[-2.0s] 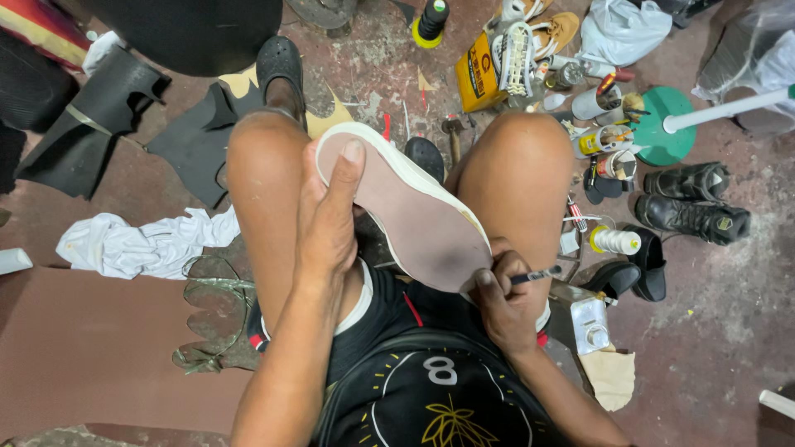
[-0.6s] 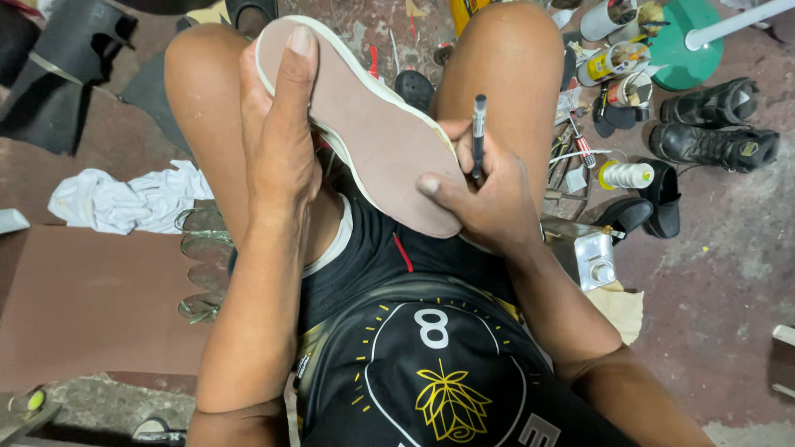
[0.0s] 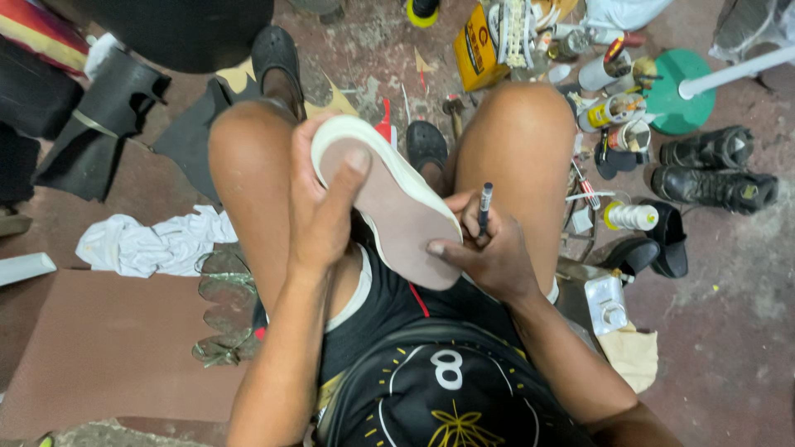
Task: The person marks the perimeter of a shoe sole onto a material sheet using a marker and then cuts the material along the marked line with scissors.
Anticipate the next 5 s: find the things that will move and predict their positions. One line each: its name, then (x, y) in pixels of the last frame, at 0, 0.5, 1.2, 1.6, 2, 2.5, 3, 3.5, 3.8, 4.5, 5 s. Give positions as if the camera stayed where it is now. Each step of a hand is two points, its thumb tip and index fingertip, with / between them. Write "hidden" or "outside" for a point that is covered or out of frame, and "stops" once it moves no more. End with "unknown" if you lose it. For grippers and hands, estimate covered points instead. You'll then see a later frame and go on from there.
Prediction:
white shoe with pinkish-brown sole sheet: (389, 202) (389, 190) (390, 204) (394, 211) (398, 227) (411, 231) (415, 237) stops
black marker pen: (484, 209) (476, 183) (451, 173) (441, 170) (529, 140) (510, 158) (491, 163) (484, 163) (478, 158) (474, 136) (472, 134)
left hand: (362, 158)/(339, 117) (430, 230)/(360, 142) (395, 185)/(362, 133) (383, 178)/(364, 132) (396, 189)/(384, 143) (424, 204)/(407, 149) (430, 209)/(410, 154) (428, 205)/(413, 156) (426, 201)/(413, 155) stops
right hand: (431, 248)/(476, 236) (418, 240)/(470, 199) (406, 222)/(414, 167) (396, 216)/(407, 178) (525, 137)/(487, 161) (455, 181)/(453, 168) (447, 189)/(444, 177) (442, 191)/(438, 175) (436, 184)/(434, 171) (435, 175)/(429, 163) (438, 174)/(429, 162)

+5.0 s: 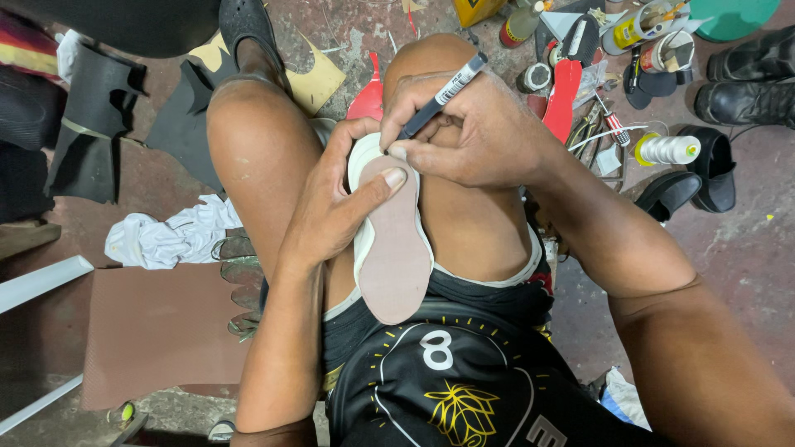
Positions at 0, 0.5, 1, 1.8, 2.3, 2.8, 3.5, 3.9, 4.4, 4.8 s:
black marker pen: (437, 102) (444, 103) (441, 100) (466, 114) (472, 128) (475, 138) (470, 121) (456, 106) (417, 100) (493, 46)
left hand: (398, 179)/(383, 129) (396, 178)/(383, 130) (397, 174)/(386, 127) (389, 166)/(381, 122) (386, 164)/(379, 123) (387, 163)/(378, 124) (392, 171)/(381, 127) (397, 177)/(385, 128) (399, 177)/(385, 126) (380, 165)/(370, 118)
right hand: (404, 153)/(391, 142) (410, 149)/(400, 138) (407, 149)/(397, 138) (425, 156)/(414, 145) (426, 165)/(419, 156) (425, 170)/(420, 158) (421, 157)/(414, 147) (417, 152)/(408, 139) (390, 152)/(377, 135) (434, 100)/(432, 93)

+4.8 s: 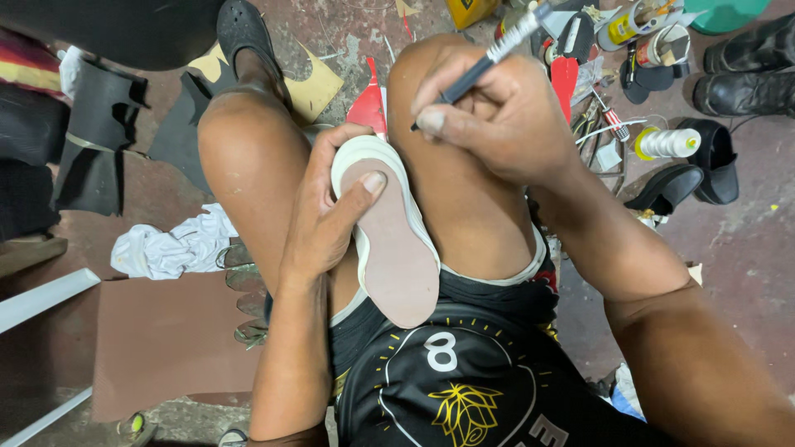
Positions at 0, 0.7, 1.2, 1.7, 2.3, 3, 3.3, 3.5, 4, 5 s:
white shoe with pinkish-brown sole sheet: (389, 230) (396, 217) (395, 215) (395, 214) (396, 219) (391, 229) (388, 232) (383, 236) (363, 220) (340, 250)
black marker pen: (482, 66) (462, 113) (461, 117) (468, 132) (485, 122) (476, 116) (467, 119) (457, 116) (482, 72) (397, 127)
left hand: (379, 181)/(368, 136) (366, 159)/(353, 118) (361, 154)/(349, 116) (362, 151)/(351, 114) (384, 169)/(365, 118) (395, 183)/(379, 128) (404, 186)/(383, 127) (405, 190)/(385, 134) (398, 184)/(361, 76) (396, 220)/(394, 86)
right hand: (428, 118)/(426, 111) (405, 149)/(401, 131) (404, 154)/(402, 142) (409, 160)/(407, 148) (422, 154)/(421, 139) (419, 153)/(414, 141) (415, 161)/(408, 148) (409, 164)/(404, 152) (458, 97)/(420, 87) (395, 195)/(378, 146)

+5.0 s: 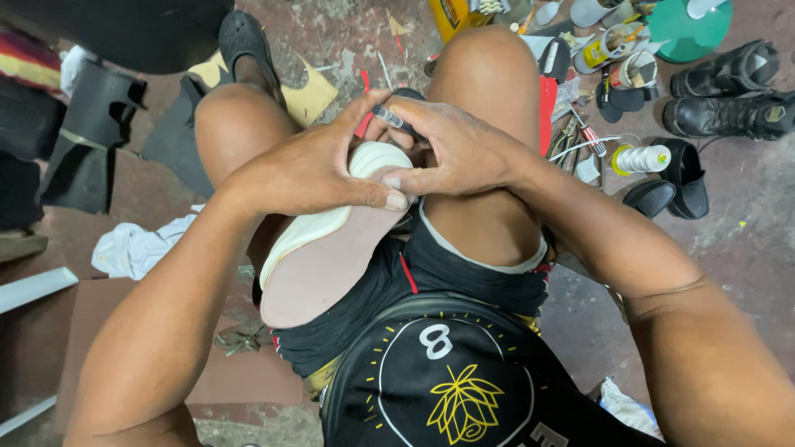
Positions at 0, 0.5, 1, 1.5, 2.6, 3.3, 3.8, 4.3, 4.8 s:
white shoe with pinkish-brown sole sheet: (335, 238) (327, 259) (338, 228) (310, 248) (289, 74) (297, 109) (288, 101) (284, 114) (287, 121)
black marker pen: (395, 120) (384, 142) (397, 146) (399, 160) (465, 127) (456, 122) (449, 124) (476, 122) (425, 107)
left hand: (391, 210)/(393, 81) (393, 217)/(384, 129) (382, 386)/(376, 303) (383, 253)/(394, 240) (332, 127)/(323, 94) (289, 134)/(274, 85) (321, 132)/(298, 89) (307, 143)/(285, 97) (314, 149)/(293, 104)
right hand: (392, 186)/(376, 139) (381, 210)/(364, 158) (400, 200)/(407, 169) (387, 212)/(390, 180) (419, 172)/(438, 144) (418, 168)/(430, 147) (409, 167)/(411, 139) (474, 121)/(446, 143) (385, 127)/(387, 109)

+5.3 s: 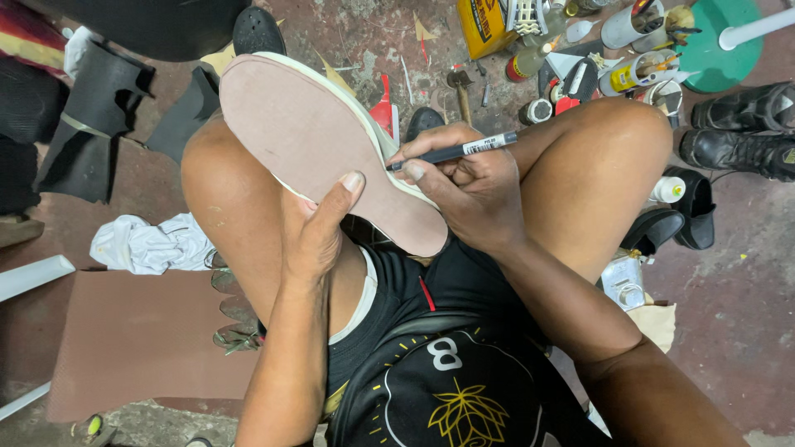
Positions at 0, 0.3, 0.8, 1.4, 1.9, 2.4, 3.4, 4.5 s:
black marker pen: (453, 151) (455, 149) (471, 149) (448, 142) (448, 140) (450, 144) (451, 141) (453, 163)
left hand: (354, 183)/(334, 134) (353, 183)/(327, 132) (335, 184)/(315, 134) (352, 187)/(327, 135) (355, 185)/(331, 139) (360, 186)/(337, 143) (360, 184)/(337, 141) (351, 182)/(329, 135)
right hand: (412, 169)/(411, 151) (410, 167)/(409, 147) (419, 171)/(414, 153) (401, 162)/(402, 145) (400, 160)/(401, 142) (401, 159)/(402, 144) (401, 160)/(407, 144) (409, 188)/(410, 179)

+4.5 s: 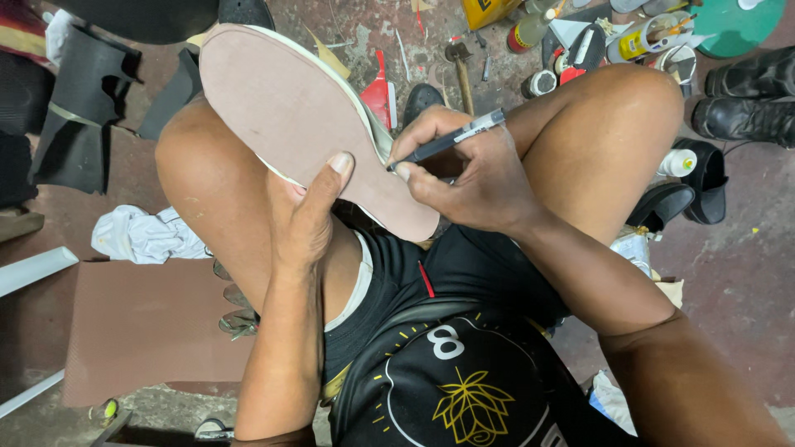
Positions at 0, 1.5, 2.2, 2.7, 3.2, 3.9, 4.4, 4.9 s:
black marker pen: (447, 140) (441, 119) (439, 120) (440, 132) (438, 130) (440, 145) (440, 155) (438, 159)
left hand: (341, 165)/(317, 115) (342, 172)/(323, 120) (350, 169)/(329, 130) (350, 168)/(334, 131) (344, 165)/(322, 122) (341, 164)/(325, 116) (333, 167)/(325, 112) (337, 173)/(331, 117)
right hand: (402, 169)/(403, 159) (388, 138)/(390, 122) (385, 138)/(389, 125) (384, 151)/(390, 140) (387, 151)/(391, 138) (394, 172)/(398, 161) (393, 183)/(394, 174) (399, 192)/(398, 183)

